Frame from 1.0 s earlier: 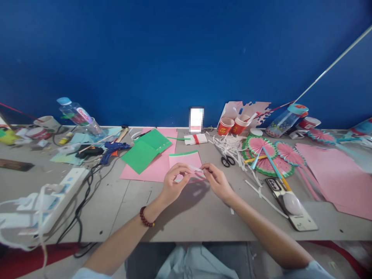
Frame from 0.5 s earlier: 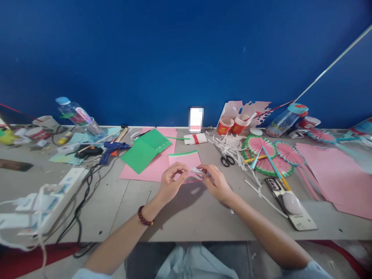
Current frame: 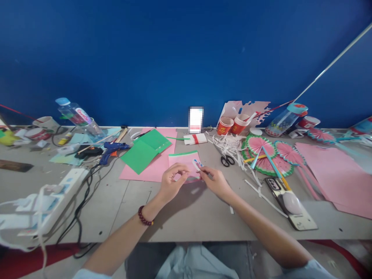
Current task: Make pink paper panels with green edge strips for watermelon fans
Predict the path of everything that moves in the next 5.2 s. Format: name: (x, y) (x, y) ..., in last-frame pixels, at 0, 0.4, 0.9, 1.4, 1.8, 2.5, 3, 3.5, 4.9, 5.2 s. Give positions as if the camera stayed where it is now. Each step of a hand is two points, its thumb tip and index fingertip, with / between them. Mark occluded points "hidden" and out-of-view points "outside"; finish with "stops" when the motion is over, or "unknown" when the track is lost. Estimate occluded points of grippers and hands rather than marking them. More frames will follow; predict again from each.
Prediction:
small pink paper panel with green edge: (186, 164) (186, 164) (186, 164) (186, 164) (186, 164) (186, 164) (186, 164) (186, 164) (205, 190) (206, 191)
thin tape roll: (198, 168) (200, 170) (200, 169) (201, 168) (200, 168) (215, 156) stops
short white tape piece: hidden (202, 173) (203, 172) (203, 172) (203, 172) (200, 179) (197, 176) (203, 171) (205, 161) (198, 167)
left hand: (188, 172)/(189, 174) (196, 182)/(198, 184) (197, 182)/(199, 185) (198, 182)/(199, 185) (199, 181)/(199, 185) (193, 175)/(192, 176) (189, 172)/(192, 171) (180, 167)/(185, 164) (203, 195)/(199, 182) (203, 194)/(198, 181)
right hand: (201, 172)/(198, 175) (206, 170)/(203, 173) (207, 168)/(208, 177) (207, 167)/(208, 177) (207, 166)/(208, 175) (212, 161)/(211, 160) (200, 175)/(199, 175) (206, 171)/(206, 173) (207, 162)/(208, 165) (198, 168)/(201, 170)

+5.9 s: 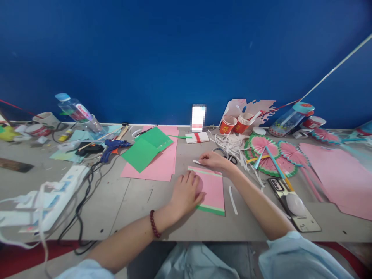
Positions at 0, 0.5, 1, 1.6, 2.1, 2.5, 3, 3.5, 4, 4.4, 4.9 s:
short white tape piece: (198, 162) (194, 168) stops

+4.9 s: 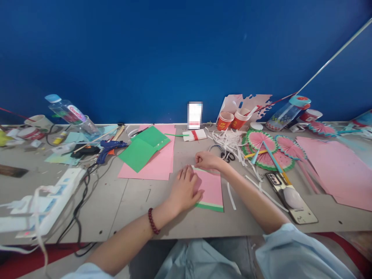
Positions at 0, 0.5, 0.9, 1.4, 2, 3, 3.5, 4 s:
small pink paper panel with green edge: (205, 188) (205, 188) (205, 188) (200, 188) (196, 187) stops
left hand: (201, 190)/(197, 177) (202, 191)/(197, 172) (201, 191)/(197, 171) (193, 172)/(189, 161) (187, 166)/(187, 166) stops
right hand: (197, 166)/(198, 165) (200, 168)/(203, 165) (200, 161)/(201, 165) (197, 166)/(196, 167) (191, 163)/(191, 165) (188, 162)/(185, 165) stops

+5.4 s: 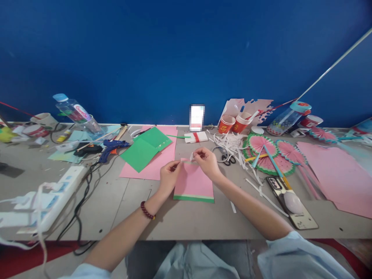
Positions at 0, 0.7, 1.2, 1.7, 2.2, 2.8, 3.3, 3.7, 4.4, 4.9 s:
small pink paper panel with green edge: (195, 181) (198, 181) (199, 184) (203, 183) (205, 187) (197, 197) (198, 185) (194, 172) (198, 161) (198, 162)
short white tape piece: (192, 157) (211, 140) hidden hidden hidden hidden hidden hidden hidden hidden
narrow green paper strip: (181, 137) (181, 137) (181, 137) (179, 136) (181, 135) (188, 154) (224, 152) (222, 153) (219, 164) (218, 172)
left hand: (183, 163)/(184, 163) (185, 164)/(183, 160) (192, 173)/(191, 166) (202, 193)/(201, 179) (207, 200)/(204, 180) (205, 197)/(201, 190) (202, 203)/(213, 194) (196, 189)/(205, 181) (190, 177)/(201, 175) (192, 182)/(200, 184)
right hand: (194, 156)/(194, 157) (212, 139)/(213, 139) (204, 145)/(201, 146) (189, 137)/(190, 137) (191, 138)/(189, 137) (199, 159)/(196, 156) (219, 160)/(220, 160) (219, 161)/(220, 158) (207, 174)/(209, 176) (204, 179)/(208, 181)

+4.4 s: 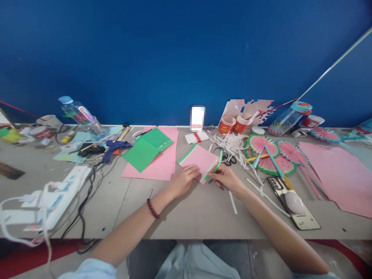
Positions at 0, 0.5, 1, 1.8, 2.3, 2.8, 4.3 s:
narrow green paper strip: (219, 164) (219, 172) (219, 185) (218, 186) stops
left hand: (191, 177)/(201, 175) (193, 182)/(201, 184) (193, 183)/(201, 184) (192, 184)/(201, 183) (193, 185)/(201, 184) (193, 185)/(201, 184) (195, 189)/(202, 186)

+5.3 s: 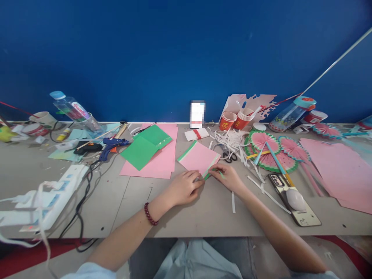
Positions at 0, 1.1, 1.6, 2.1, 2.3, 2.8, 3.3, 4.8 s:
left hand: (196, 189)/(204, 183) (196, 189)/(204, 183) (196, 188)/(204, 183) (196, 190)/(204, 184) (196, 189)/(204, 184) (202, 187)/(206, 178) (212, 187)/(212, 171) (212, 187)/(211, 174)
right hand: (210, 172)/(209, 173) (211, 168)/(212, 169) (211, 168)/(212, 169) (212, 168)/(215, 170) (214, 165)/(218, 169) (215, 165)/(216, 167) stops

